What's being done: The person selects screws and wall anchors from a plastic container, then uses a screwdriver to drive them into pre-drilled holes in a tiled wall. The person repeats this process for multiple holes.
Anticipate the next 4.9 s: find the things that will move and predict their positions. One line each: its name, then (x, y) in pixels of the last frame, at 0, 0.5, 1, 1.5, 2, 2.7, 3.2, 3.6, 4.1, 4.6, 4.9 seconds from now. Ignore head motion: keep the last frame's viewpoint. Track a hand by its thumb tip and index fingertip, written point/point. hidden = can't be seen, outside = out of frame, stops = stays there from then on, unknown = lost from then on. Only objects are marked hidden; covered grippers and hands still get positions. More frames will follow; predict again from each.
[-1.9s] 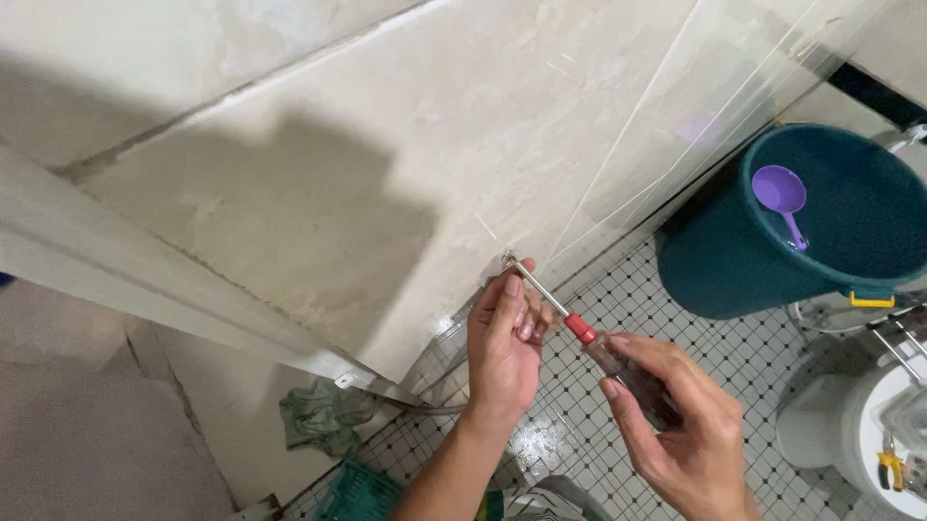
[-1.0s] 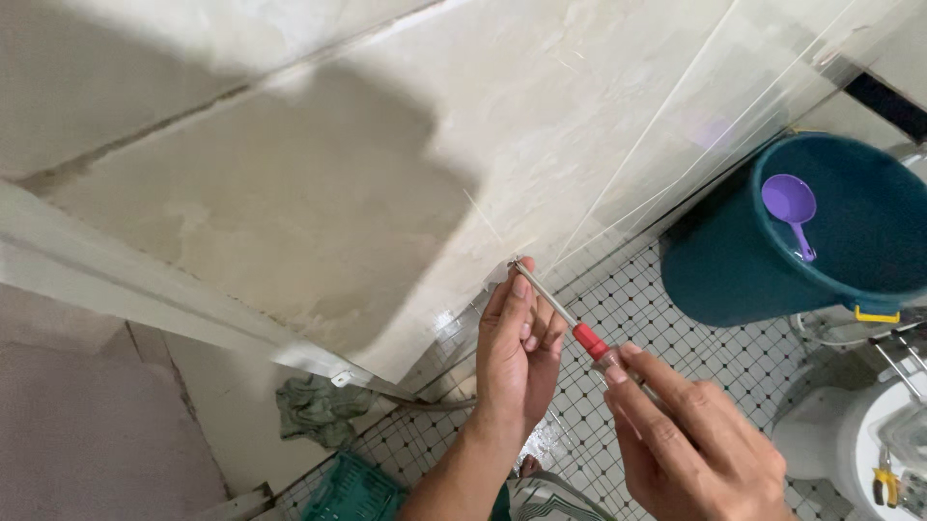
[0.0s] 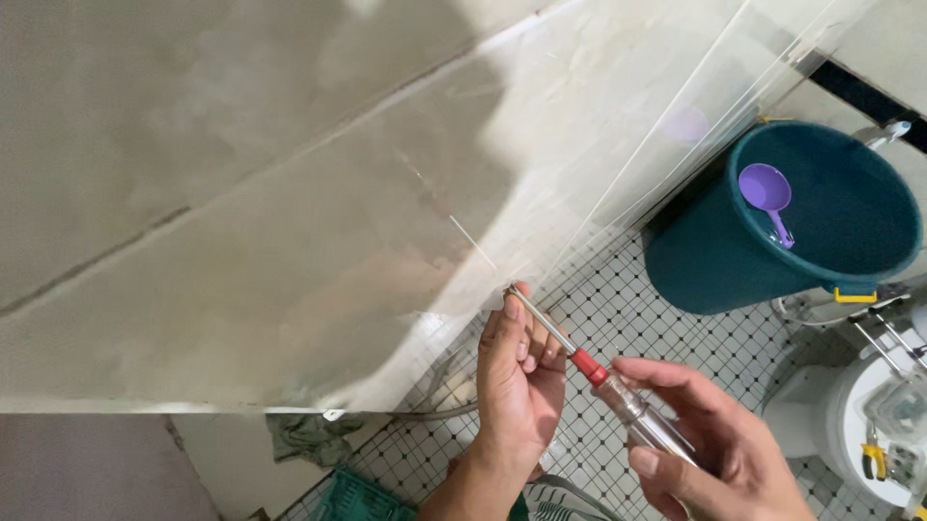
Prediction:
left hand: (507, 304)/(526, 289) (505, 305)/(525, 288) (509, 306)/(525, 282) (508, 306)/(521, 279) (502, 327)/(504, 285) (513, 334)/(512, 294) (501, 311)/(521, 287) (499, 311)/(520, 286) (516, 308)/(527, 280) (515, 306)/(534, 291) (512, 301)/(534, 290)
right hand: (629, 460)/(623, 371) (624, 449)/(612, 361) (619, 432)/(612, 372) (628, 422)/(589, 363) (618, 438)/(628, 372) (617, 417)/(616, 358) (605, 435)/(630, 365) (636, 422)/(619, 379) (623, 441)/(627, 373) (620, 448)/(617, 373) (616, 432)/(618, 369)

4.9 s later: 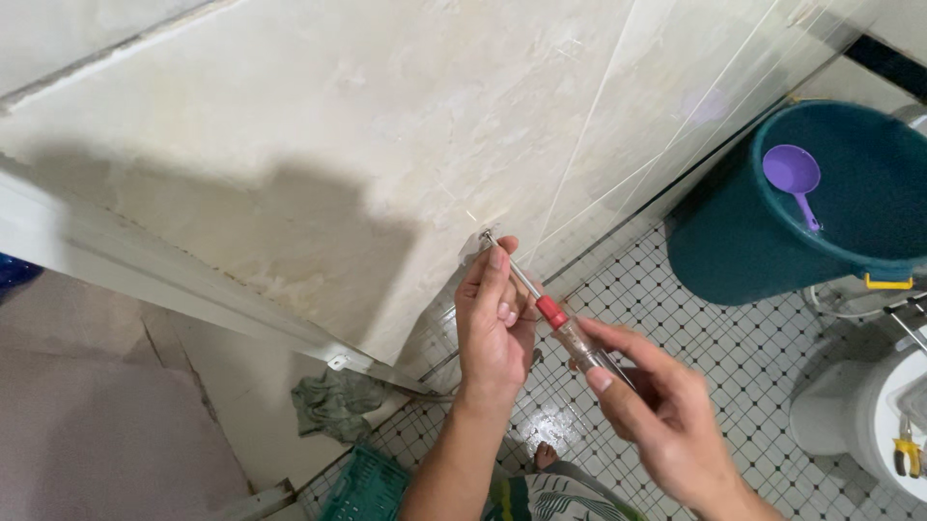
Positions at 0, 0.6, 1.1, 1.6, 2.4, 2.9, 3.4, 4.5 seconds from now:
screwdriver with clear handle and red collar: (561, 321) (566, 324) (569, 322) (575, 328) stops
left hand: (493, 252)/(516, 243) (493, 259)/(519, 247) (498, 255)/(523, 237) (490, 250)/(511, 242) (504, 262)/(539, 261) (502, 260)/(535, 253) (499, 256)/(537, 243) (493, 254)/(539, 245)
right hand: (582, 367)/(584, 308) (605, 367)/(579, 329) (588, 375)/(590, 317) (635, 402)/(630, 348) (592, 377)/(611, 375) (601, 377)/(638, 377) (618, 375)/(657, 346) (600, 376)/(650, 357)

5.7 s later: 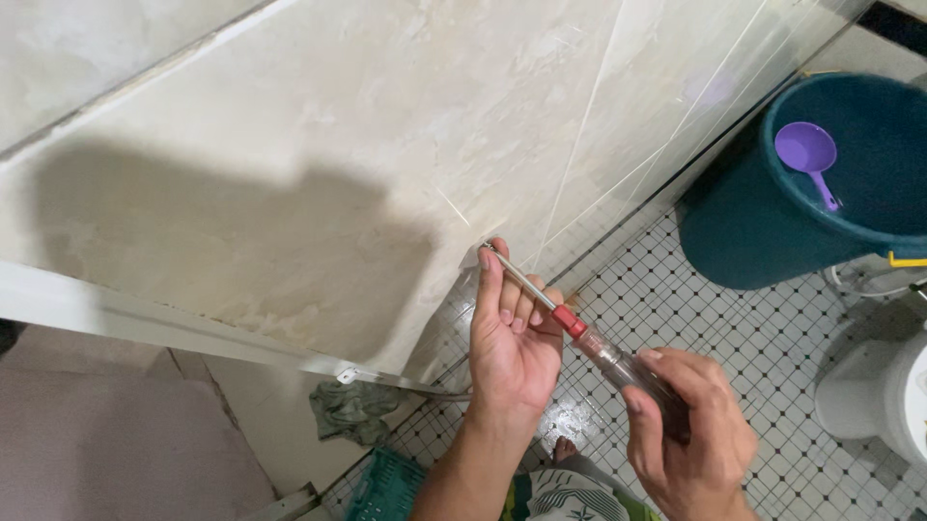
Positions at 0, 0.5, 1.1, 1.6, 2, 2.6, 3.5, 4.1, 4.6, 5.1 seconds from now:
right hand: (618, 375)/(655, 355) (604, 387)/(655, 369) (611, 379)/(644, 353) (602, 393)/(638, 381) (611, 396)/(648, 384) (611, 380)/(631, 354) (598, 384)/(630, 360) (586, 393)/(619, 350) (590, 384)/(616, 357) (613, 390)/(649, 362)

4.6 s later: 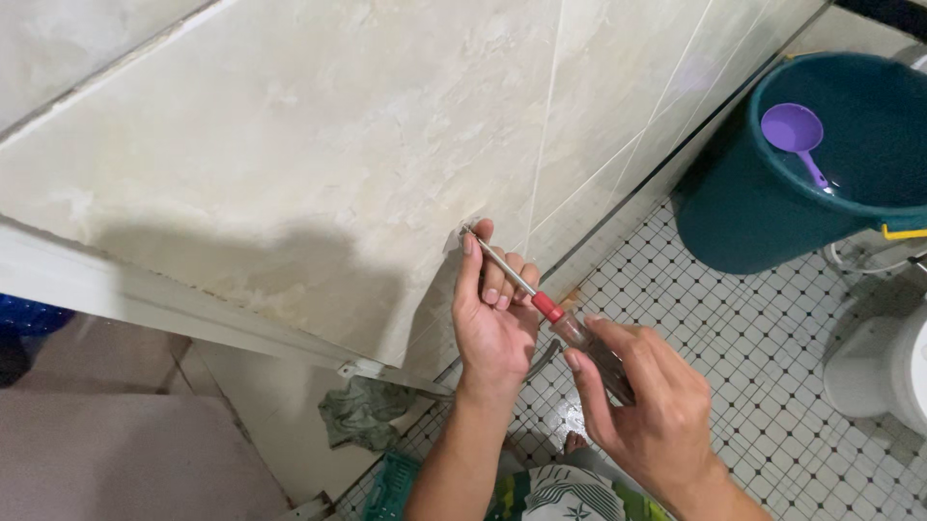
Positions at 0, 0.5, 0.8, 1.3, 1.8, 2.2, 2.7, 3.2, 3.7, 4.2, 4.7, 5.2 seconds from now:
screwdriver with clear handle and red collar: (559, 318) (568, 311) (565, 312) (562, 317) (565, 316) (585, 331) (615, 347) (671, 345) (873, 351) outside outside outside
silver screw: (465, 229) (466, 230) (466, 228) (466, 232) (467, 230) (468, 231) (468, 233) (510, 245) (801, 345) outside hidden hidden
left hand: (463, 238)/(490, 228) (465, 240)/(492, 218) (464, 240)/(490, 227) (466, 242)/(491, 237) (461, 239)/(489, 234) (465, 242)/(500, 225) (458, 247)/(484, 229) (520, 253)/(545, 238) (805, 358)/(823, 361) outside outside outside
right hand: (572, 353)/(594, 325) (591, 355)/(622, 325) (580, 357)/(612, 314) (583, 362)/(600, 327) (579, 355)/(603, 331) (595, 361)/(622, 344) (622, 379)/(650, 358) (682, 377)/(705, 344) (847, 364)/(812, 358) outside outside outside

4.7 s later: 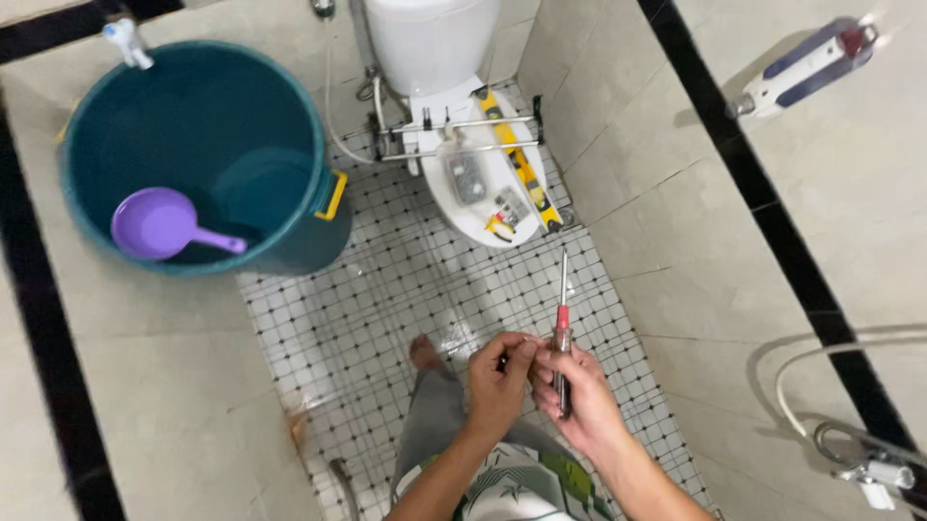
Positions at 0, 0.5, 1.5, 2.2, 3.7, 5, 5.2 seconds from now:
screwdriver with clear handle and red collar: (562, 330) (545, 200) (487, 122) (509, 76) (496, 159) (505, 141) (514, 144)
clear plastic container of wall anchors: (466, 177) (466, 177) (469, 177) (495, 125) stops
left hand: (529, 345)/(538, 346) (520, 213)/(523, 217) (443, 127)/(447, 137) (450, 118)/(459, 125) (479, 166)/(479, 168) (492, 187)/(497, 196) (532, 221)/(536, 229)
right hand: (545, 355)/(538, 349) (529, 222)/(529, 222) (466, 124)/(474, 121) (495, 82)/(498, 78) (477, 178)/(487, 172) (481, 159)/(492, 152) (490, 161)/(501, 155)

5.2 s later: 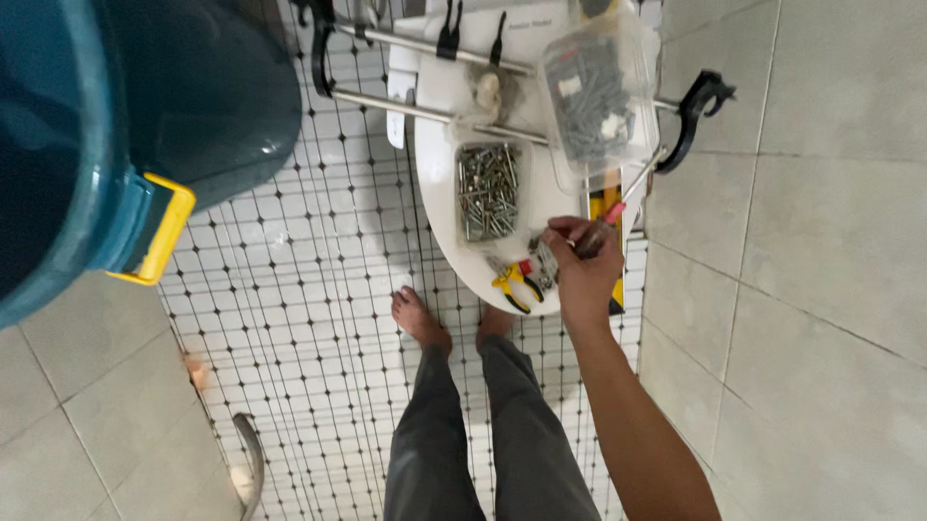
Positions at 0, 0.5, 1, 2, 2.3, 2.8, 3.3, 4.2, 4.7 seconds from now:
screwdriver with clear handle and red collar: (613, 214) (623, 218) (630, 222) (629, 225) (628, 223) (630, 225) (609, 218) (611, 227) (632, 224)
left hand: (573, 472)/(575, 468) (570, 460)/(575, 453) (462, 237)/(483, 225) (503, 213)/(508, 217) (513, 216)/(506, 217) (524, 210)/(515, 204) (518, 253)/(515, 238) (519, 260)/(514, 243) (514, 254)/(508, 239)
right hand: (544, 225)/(574, 225) (557, 232)/(585, 234) (562, 234)/(590, 234) (566, 236)/(592, 237) (563, 234)/(589, 236) (565, 232)/(590, 233) (550, 247)/(578, 239) (538, 248)/(576, 236) (551, 243)/(587, 230)

